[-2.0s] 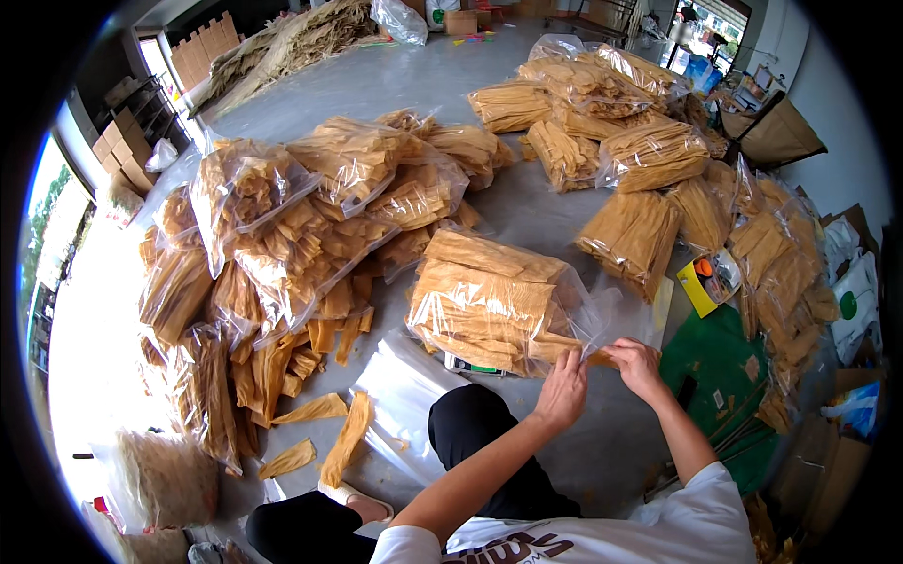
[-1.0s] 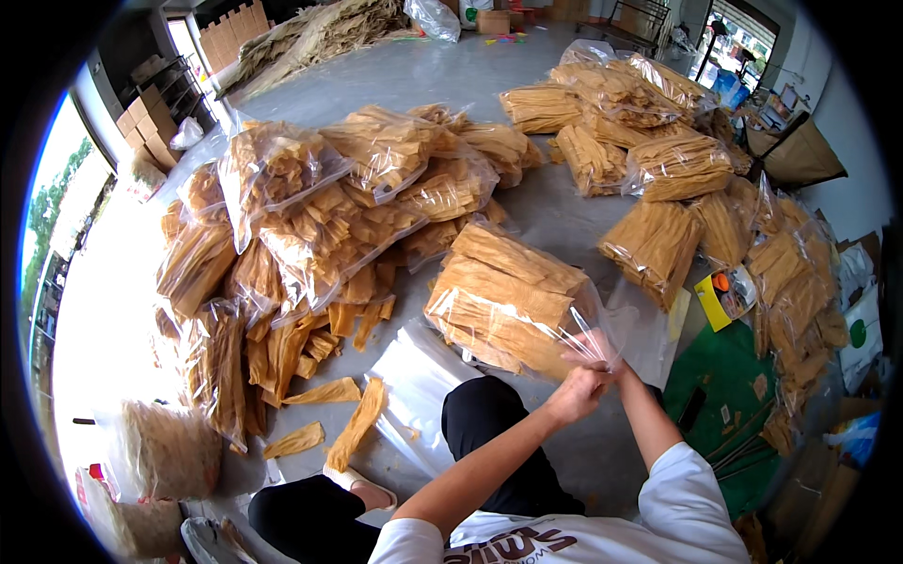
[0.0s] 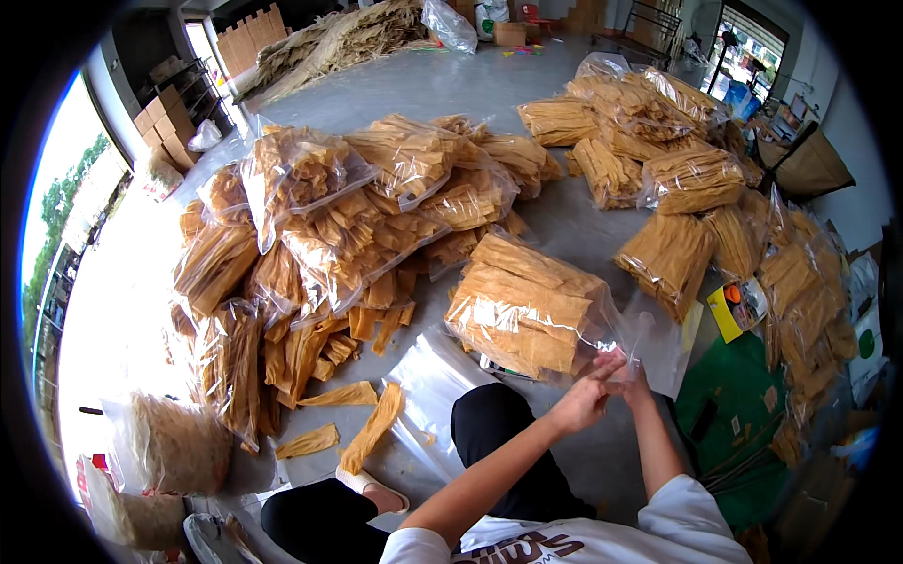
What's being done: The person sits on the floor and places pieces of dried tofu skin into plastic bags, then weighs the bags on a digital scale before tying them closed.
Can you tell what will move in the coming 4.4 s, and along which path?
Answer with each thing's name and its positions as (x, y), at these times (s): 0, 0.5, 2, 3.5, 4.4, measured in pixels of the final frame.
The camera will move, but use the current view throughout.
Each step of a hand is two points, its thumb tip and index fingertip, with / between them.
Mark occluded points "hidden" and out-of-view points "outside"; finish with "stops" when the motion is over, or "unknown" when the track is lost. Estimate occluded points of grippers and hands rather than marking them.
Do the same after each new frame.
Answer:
clear bag filled with dried tofu skin: (531, 307) (537, 319) (475, 355) (386, 490) (390, 477)
left hand: (604, 390)/(630, 377) (356, 377)/(364, 360) (316, 449)/(297, 420) (317, 511)/(326, 517) (322, 512)/(304, 491)
right hand: (624, 348)/(601, 357) (650, 389)/(645, 378) (489, 203)/(489, 221) (481, 397)/(478, 412) (414, 530)/(398, 493)

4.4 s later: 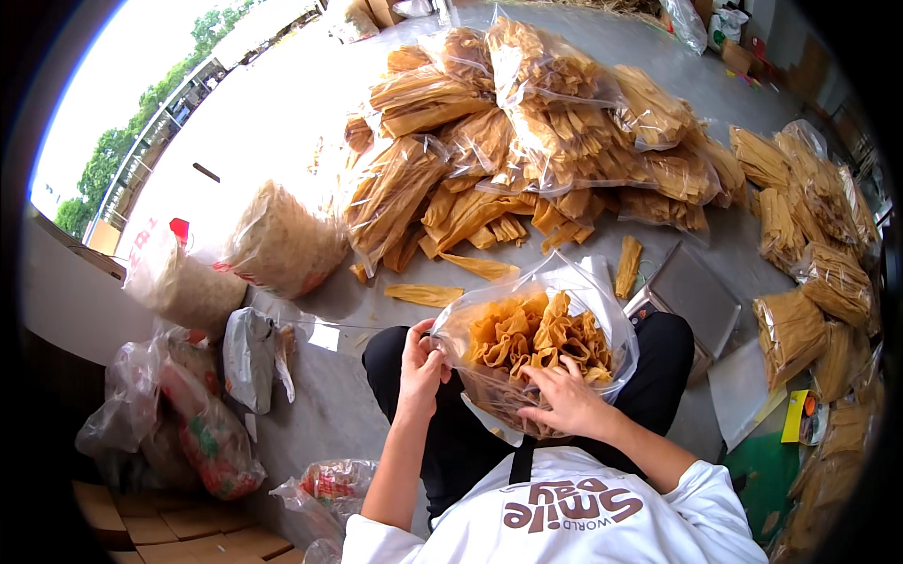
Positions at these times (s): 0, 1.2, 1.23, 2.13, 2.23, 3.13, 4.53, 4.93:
left hand: (445, 352)/(437, 323) (502, 450)/(491, 459) (503, 451)/(492, 459) (510, 449)/(499, 457) (508, 453)/(496, 464) (545, 437)/(533, 446) (526, 448)/(514, 454) (520, 419)/(517, 436)
right hand: (522, 413)/(529, 370) (522, 436)/(511, 418) (522, 438)/(507, 420) (517, 430)/(516, 424) (523, 415)/(522, 410) (550, 411)/(545, 407) (565, 244)/(564, 247) (584, 264)/(585, 256)

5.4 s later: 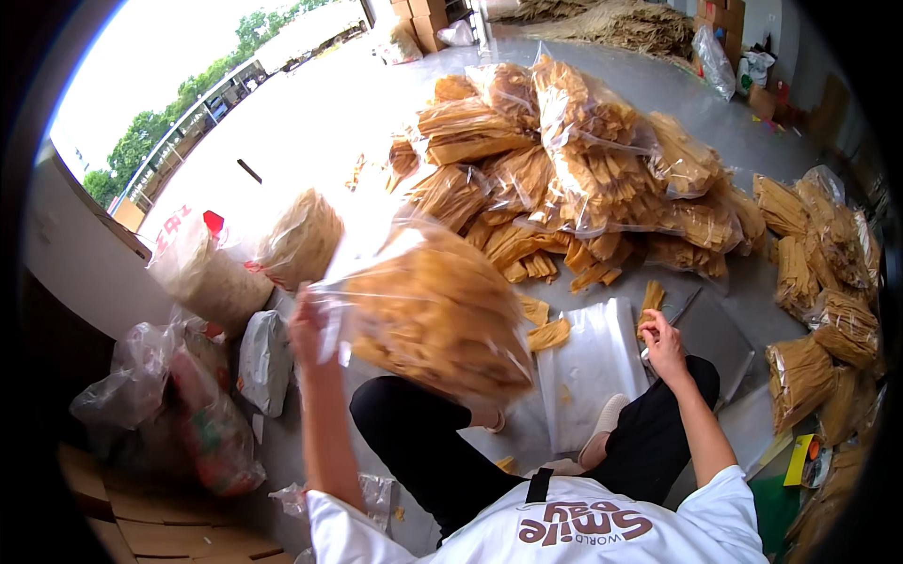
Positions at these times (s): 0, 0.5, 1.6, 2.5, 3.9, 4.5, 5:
clear bag filled with dried tofu skin: (430, 310) (252, 424) (282, 450) stops
left hand: (307, 291)/(314, 296) (286, 438)/(286, 438) (395, 548)/(404, 555) (353, 560)/(371, 557) (295, 501)/(298, 504) (323, 388)/(302, 375) (498, 318)/(501, 265)
right hand: (644, 331)/(645, 313) (637, 331)/(632, 315) (672, 315)/(677, 308) (693, 339)/(713, 335) (681, 335)/(697, 328) (679, 356)/(690, 351) (612, 390)/(616, 380)

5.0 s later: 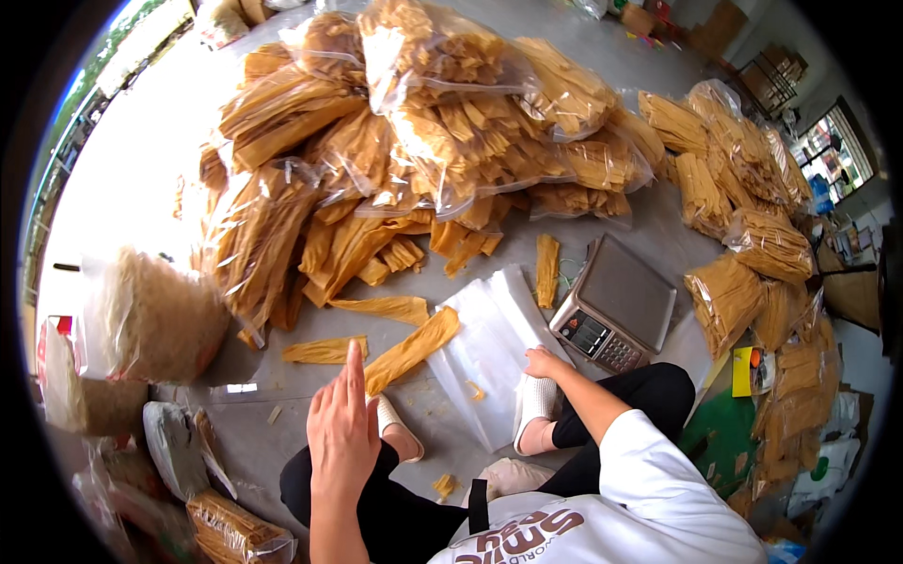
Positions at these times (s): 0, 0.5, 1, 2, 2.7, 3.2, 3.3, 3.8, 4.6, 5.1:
stack of empty plastic bags: (491, 352) (489, 351) (483, 357) (459, 410) (517, 345) (591, 379) (576, 383) (584, 371) (601, 353) (676, 399)
left hand: (368, 402)/(344, 343) (394, 400)/(382, 339) (380, 411)/(361, 353) (359, 387)/(335, 341) (453, 349)/(415, 320) (522, 376)/(547, 352) (523, 363)/(551, 350) (579, 364)/(587, 347) (613, 364)/(598, 340) (707, 398)/(678, 364)
right hand: (527, 368)/(527, 352) (519, 360)/(550, 334) (513, 365)/(540, 334) (488, 386)/(480, 378) (554, 406)/(553, 384) (612, 452)/(579, 406) (602, 429)/(570, 405) (588, 430)/(562, 417) (580, 487)/(630, 400) (647, 511)/(666, 435)

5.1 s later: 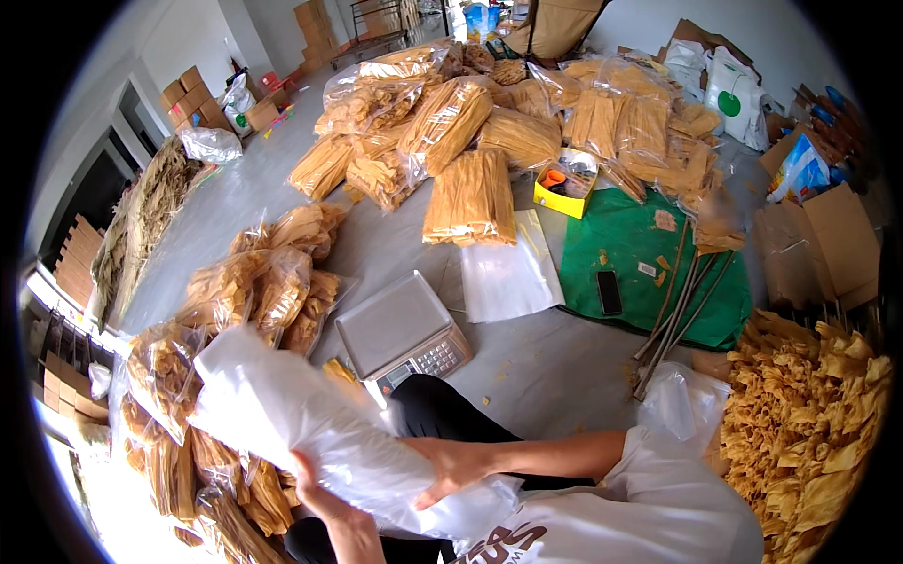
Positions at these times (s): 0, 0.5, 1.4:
stack of empty plastic bags: (336, 440) (568, 319) (571, 359)
left hand: (293, 451)/(316, 421) (288, 497)/(254, 475) outside
right hand: (425, 511)/(376, 454) (574, 349)/(568, 335) (537, 369)/(537, 345)

